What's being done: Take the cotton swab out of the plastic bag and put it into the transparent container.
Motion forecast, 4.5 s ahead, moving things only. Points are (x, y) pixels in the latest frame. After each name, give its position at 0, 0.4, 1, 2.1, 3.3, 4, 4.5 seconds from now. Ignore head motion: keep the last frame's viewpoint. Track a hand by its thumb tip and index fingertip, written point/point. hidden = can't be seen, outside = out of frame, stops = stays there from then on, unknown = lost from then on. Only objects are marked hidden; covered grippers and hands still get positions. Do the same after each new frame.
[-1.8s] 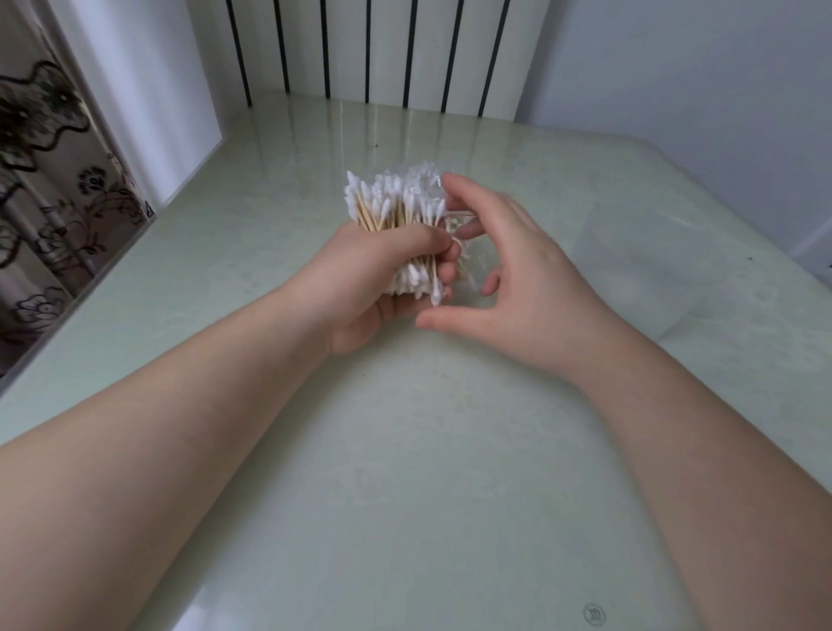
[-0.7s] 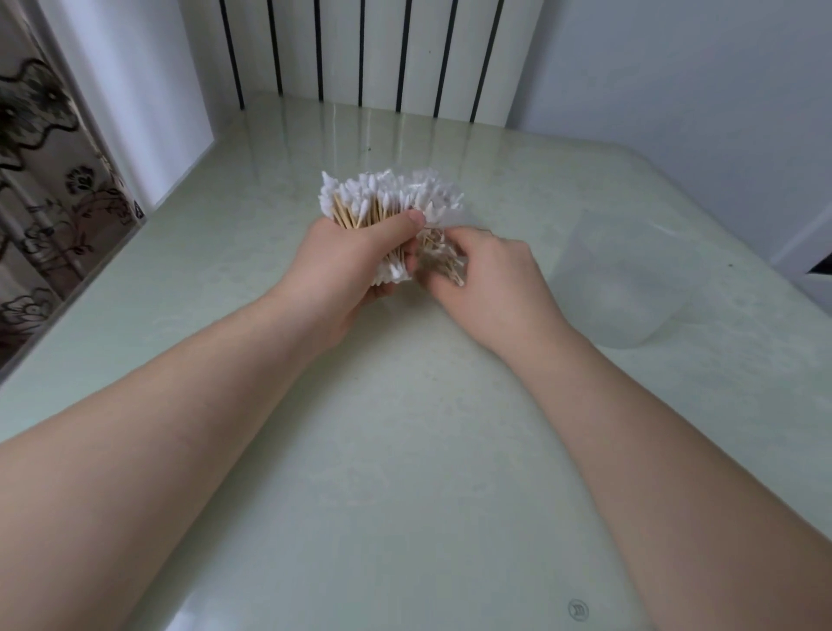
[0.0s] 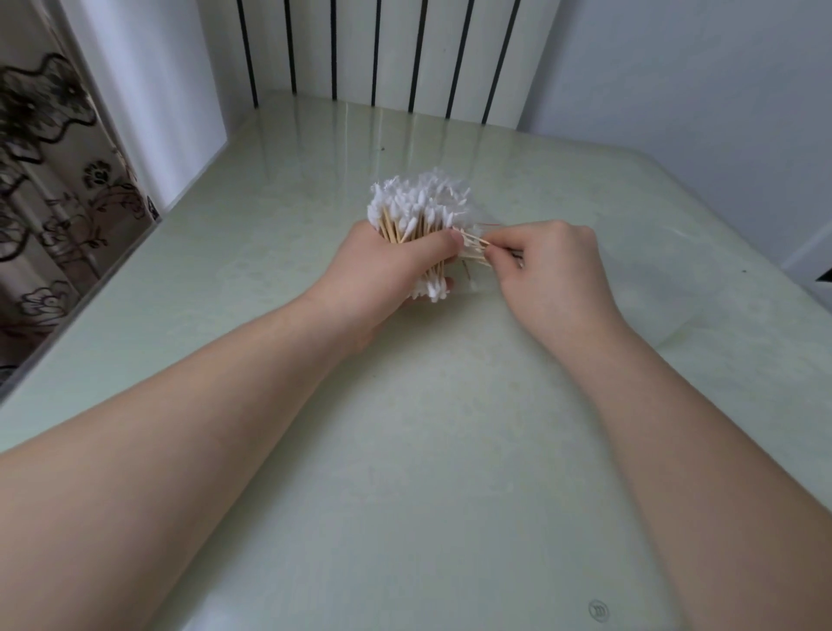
large bundle of cotton swabs: (416, 234) (396, 227) (413, 236) (403, 224) (385, 213) (374, 212) (371, 215)
small bunch of cotton swabs: (478, 247) (503, 233) (468, 231) (462, 222) (463, 233) hidden hidden
left hand: (458, 242)/(458, 221) (444, 233)/(440, 228) (455, 216)/(467, 229) (467, 221)/(462, 223) (450, 203)/(434, 207) (427, 213)/(426, 221) (419, 215)/(415, 212)
right hand: (493, 247)/(478, 243) (520, 226)/(509, 218) (468, 233)/(462, 222) (462, 239)/(455, 220) (464, 251)/(469, 234) (459, 267)/(453, 258) (481, 275)/(448, 238)

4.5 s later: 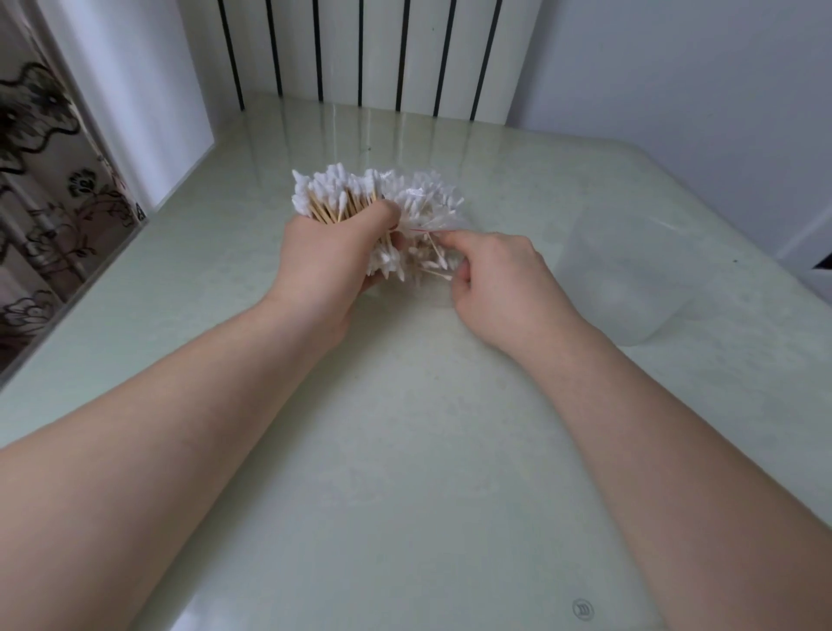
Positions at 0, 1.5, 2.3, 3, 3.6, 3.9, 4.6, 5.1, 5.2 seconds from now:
large bundle of cotton swabs: (348, 215) (379, 232) (362, 210) (344, 200) (403, 240) (414, 255) (407, 252) (407, 254) (399, 249)
small bunch of cotton swabs: hidden (474, 233) (498, 215) (477, 223) (465, 250) (465, 239) (468, 232) (480, 221) (488, 216)
single cotton swab: hidden hidden hidden hidden (481, 286) (466, 285) (462, 343) stops
left hand: (397, 213)/(392, 210) (417, 241)/(412, 244) (433, 219)/(410, 199) (400, 200)/(405, 193) (446, 257)/(448, 236) (453, 278)/(465, 258) (431, 281)/(438, 264) (433, 281)/(419, 283) (429, 276)/(418, 277)
right hand: (464, 272)/(430, 235) (482, 225)/(474, 212) (521, 204)/(510, 187) (503, 208)/(492, 194) (474, 233)/(458, 221) (465, 233)/(457, 210) (484, 230)/(486, 201) (511, 210)/(515, 181) (519, 204)/(522, 179)

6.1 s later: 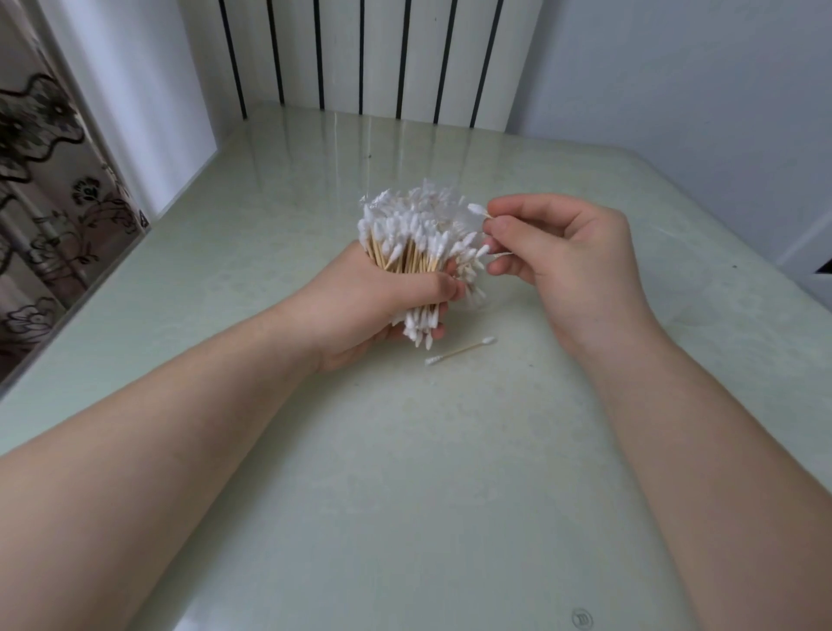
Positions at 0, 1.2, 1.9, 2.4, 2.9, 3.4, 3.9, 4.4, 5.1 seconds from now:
large bundle of cotton swabs: (413, 267) (395, 243) (396, 247) (375, 237) (401, 249) (415, 263) (404, 264) (401, 255) (410, 258)
small bunch of cotton swabs: (489, 234) (458, 230) hidden hidden hidden hidden hidden hidden hidden
single cotton swab: (460, 350) (460, 350) (460, 350) (452, 352) (474, 262) hidden hidden hidden hidden
left hand: (456, 295)/(459, 264) (448, 251)/(452, 226) (449, 263)/(450, 236) (422, 252)/(417, 250) (455, 268)/(457, 244) (458, 288)/(467, 263) (453, 297)/(456, 276) (456, 281)/(459, 283) (468, 281)/(473, 260)
right hand: (491, 226)/(490, 207) (454, 231)/(466, 225) (465, 265)/(451, 222) (450, 349)/(451, 358) (472, 237)/(470, 212) (457, 243)/(462, 216) (451, 272)/(430, 216) (424, 311)/(434, 188) (403, 321)/(427, 207)

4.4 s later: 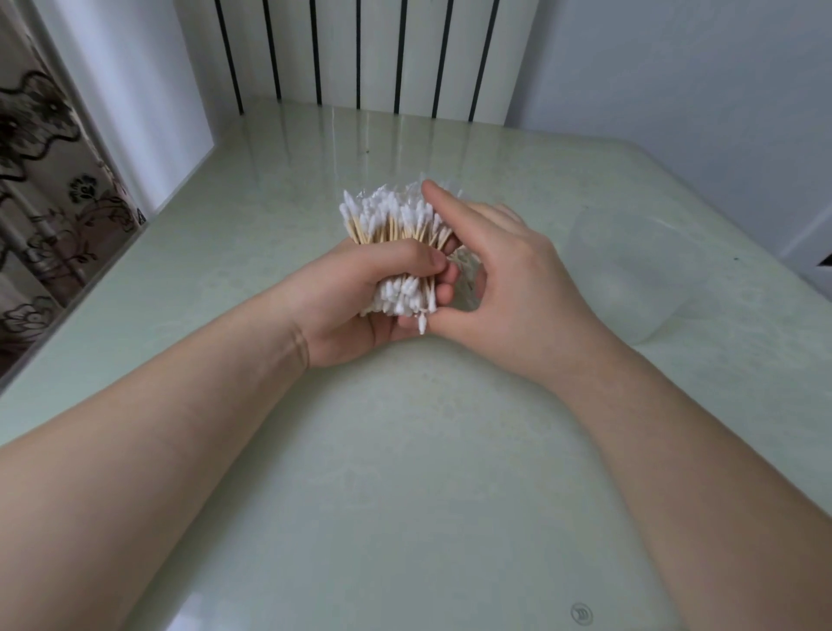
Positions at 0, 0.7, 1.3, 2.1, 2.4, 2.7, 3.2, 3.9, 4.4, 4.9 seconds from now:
large bundle of cotton swabs: (398, 250) (407, 253) (410, 255) (391, 237) (373, 232) (384, 236) (383, 231) (382, 233) (366, 226) (387, 234)
small bunch of cotton swabs: hidden hidden hidden hidden hidden hidden (464, 265) (491, 254) (478, 275) (481, 240)
left hand: (454, 276)/(456, 277) (466, 275)/(471, 253) (466, 280)/(472, 255) (445, 259)/(452, 234) (428, 237)/(420, 225) (435, 249)/(435, 230) (430, 250)/(426, 221) (430, 250)/(424, 223) (417, 237)/(408, 223) (440, 248)/(440, 228)
right hand: (422, 306)/(431, 182) (401, 316)/(424, 201) (391, 335)/(413, 197) (418, 318)/(429, 191) (465, 276)/(454, 263) (446, 278)/(441, 254) (467, 271)/(443, 243) (479, 248)/(465, 243) (471, 279)/(462, 276) (475, 240)/(466, 229)

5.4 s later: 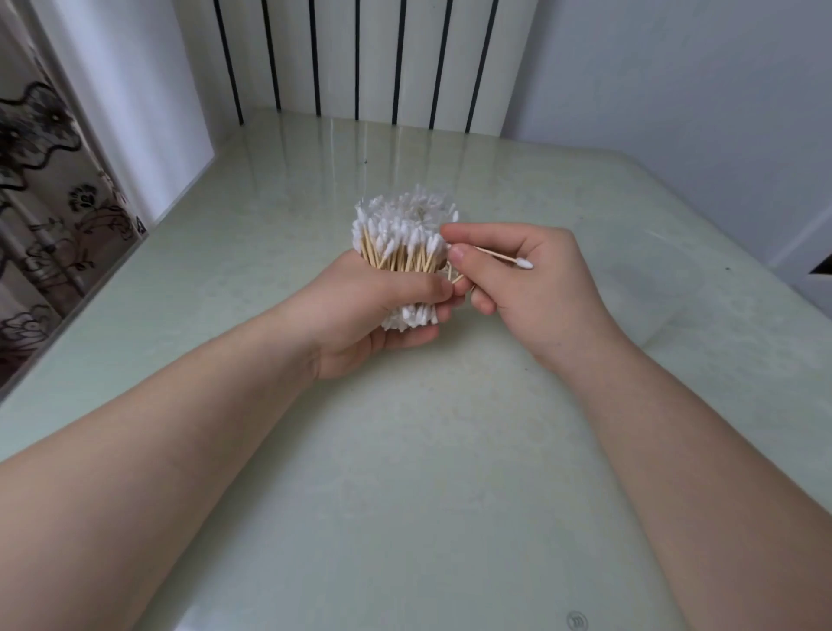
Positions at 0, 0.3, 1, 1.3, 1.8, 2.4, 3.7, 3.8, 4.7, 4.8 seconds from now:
large bundle of cotton swabs: (404, 267) (403, 267) (392, 257) (393, 262) (393, 258) (383, 240) (386, 247) (392, 255) (404, 264) (401, 263)
small bunch of cotton swabs: (476, 254) (476, 247) (474, 249) (472, 262) (473, 243) (475, 252) (464, 313) (466, 322) hidden hidden
left hand: (457, 295)/(464, 270) (455, 296)/(458, 262) (451, 268)/(450, 244) (445, 275)/(455, 256) (444, 271)/(448, 247) (437, 261)/(439, 236) (443, 260)/(438, 244) (449, 273)/(443, 253) (456, 288)/(458, 257) (457, 286)/(463, 254)
right hand: (454, 247)/(444, 227) (466, 236)/(459, 223) (460, 246)/(458, 225) (447, 258)/(448, 244) (457, 246)/(451, 239) (452, 262)/(449, 265) (430, 278)/(453, 310) (428, 290)/(452, 317) (448, 249)/(450, 205) (433, 260)/(445, 204)

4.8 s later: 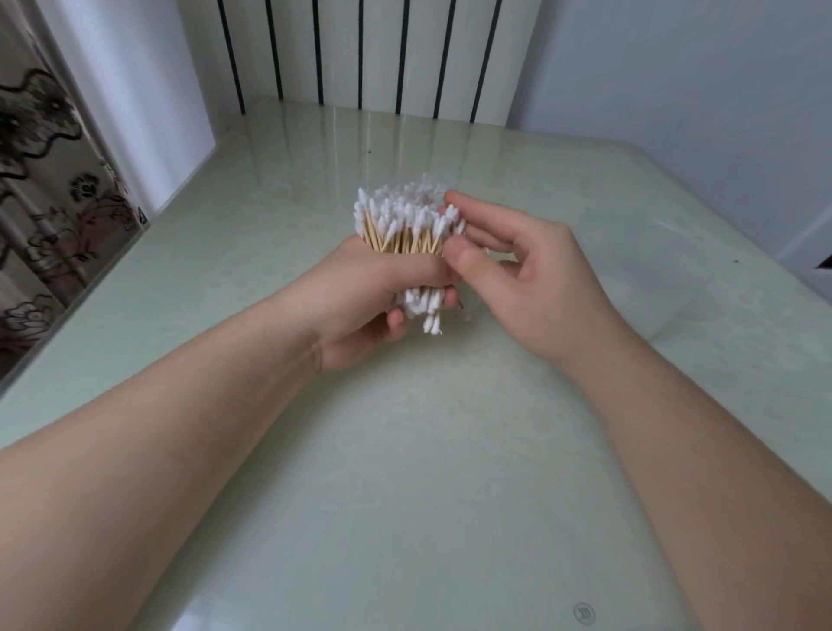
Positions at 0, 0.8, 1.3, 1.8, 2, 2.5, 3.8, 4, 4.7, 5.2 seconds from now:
large bundle of cotton swabs: (407, 252) (409, 252) (411, 251) (411, 250) (410, 251) (439, 289) (419, 266) (416, 264) (442, 298) (456, 301)
left hand: (464, 276)/(470, 244) (460, 280)/(466, 250) (459, 275)/(466, 241) (464, 277)/(467, 253) (457, 277)/(465, 254) (456, 321)/(443, 193) (451, 297)/(449, 280) (467, 292)/(462, 258) (459, 328)/(444, 202) (467, 339)/(421, 154)
right hand: (440, 250)/(451, 193) (414, 316)/(435, 201) (411, 312)/(437, 189) (412, 321)/(434, 193) (410, 326)/(433, 189) (440, 224)/(424, 210) (475, 230)/(472, 213) (476, 226)/(461, 209) (431, 247)/(429, 223) (441, 255)/(450, 274)

